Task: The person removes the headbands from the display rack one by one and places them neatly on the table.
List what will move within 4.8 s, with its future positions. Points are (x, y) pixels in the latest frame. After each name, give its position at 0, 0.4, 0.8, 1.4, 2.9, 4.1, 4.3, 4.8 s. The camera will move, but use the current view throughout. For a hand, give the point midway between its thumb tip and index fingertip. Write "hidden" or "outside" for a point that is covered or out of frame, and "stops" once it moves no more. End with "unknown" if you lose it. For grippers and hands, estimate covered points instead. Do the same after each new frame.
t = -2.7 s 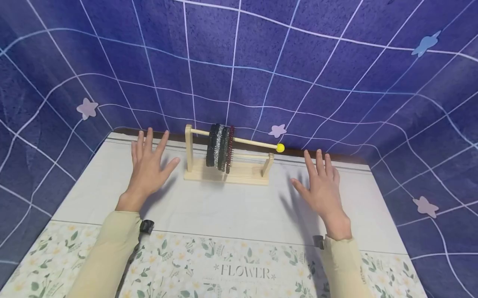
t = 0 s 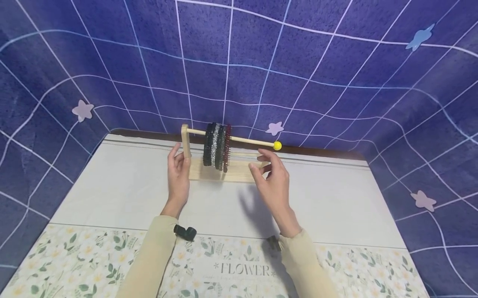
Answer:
dark red toothed headband: (227, 148) (227, 148) (227, 148) (228, 145) (244, 141) (255, 139) (258, 138) (265, 138)
right hand: (250, 158) (234, 154) (226, 152) (221, 153) (237, 150) (248, 149) (251, 148) (257, 147)

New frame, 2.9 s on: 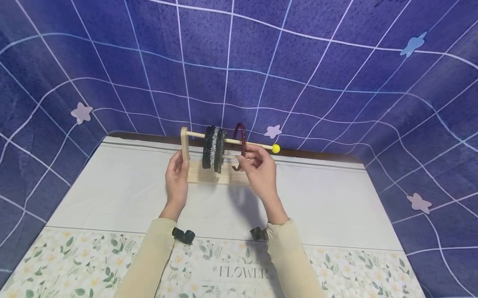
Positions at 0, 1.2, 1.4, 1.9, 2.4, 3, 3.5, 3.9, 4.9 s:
dark red toothed headband: (243, 143) (254, 142) (257, 141) (264, 140) (272, 139) (282, 141) (290, 142) (297, 144) (299, 151)
right hand: (236, 152) (247, 151) (250, 150) (256, 150) (264, 149) (274, 150) (282, 151) (289, 151) (293, 160)

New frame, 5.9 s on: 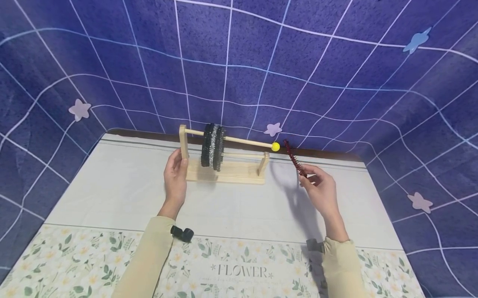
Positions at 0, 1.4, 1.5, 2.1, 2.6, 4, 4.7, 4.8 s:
dark red toothed headband: (297, 166) (291, 184) (291, 184) (289, 188) (287, 191) stops
right hand: (294, 172) (295, 186) (295, 186) (294, 189) (292, 191) stops

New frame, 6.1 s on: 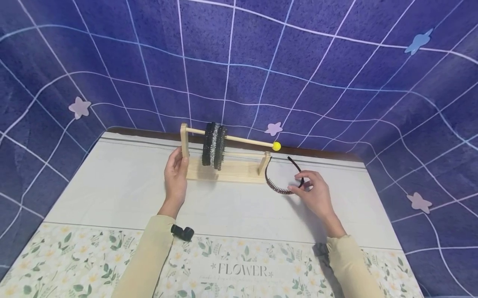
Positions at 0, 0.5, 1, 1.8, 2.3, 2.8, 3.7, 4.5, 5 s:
right hand: (288, 183) (283, 178) (277, 177) (265, 174) (260, 171) (253, 169) (239, 166) (231, 160) (227, 159)

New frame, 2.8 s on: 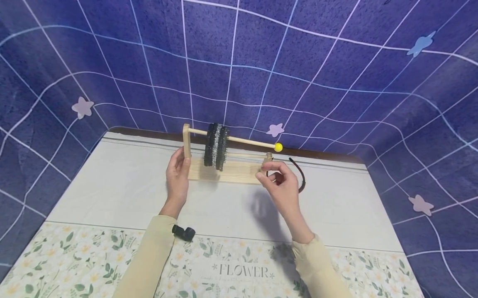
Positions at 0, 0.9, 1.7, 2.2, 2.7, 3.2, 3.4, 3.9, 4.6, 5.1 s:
right hand: (255, 170) (241, 166) (233, 161) (229, 160) (225, 158) (221, 156) stops

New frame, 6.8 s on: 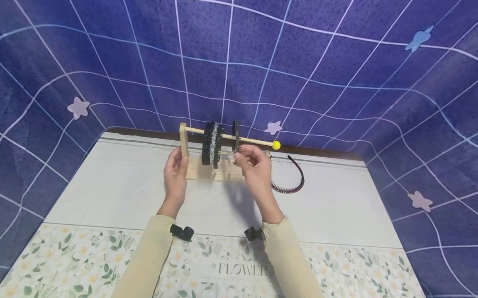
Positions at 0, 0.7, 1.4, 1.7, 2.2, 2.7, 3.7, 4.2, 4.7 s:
black toothed headband: (237, 140) (249, 134) (261, 131) (269, 130) (279, 128) (287, 128) (312, 135) (327, 145) (337, 151)
right hand: (231, 153) (242, 149) (253, 146) (260, 144) (270, 143) (277, 142) (303, 146) (318, 157) (329, 162)

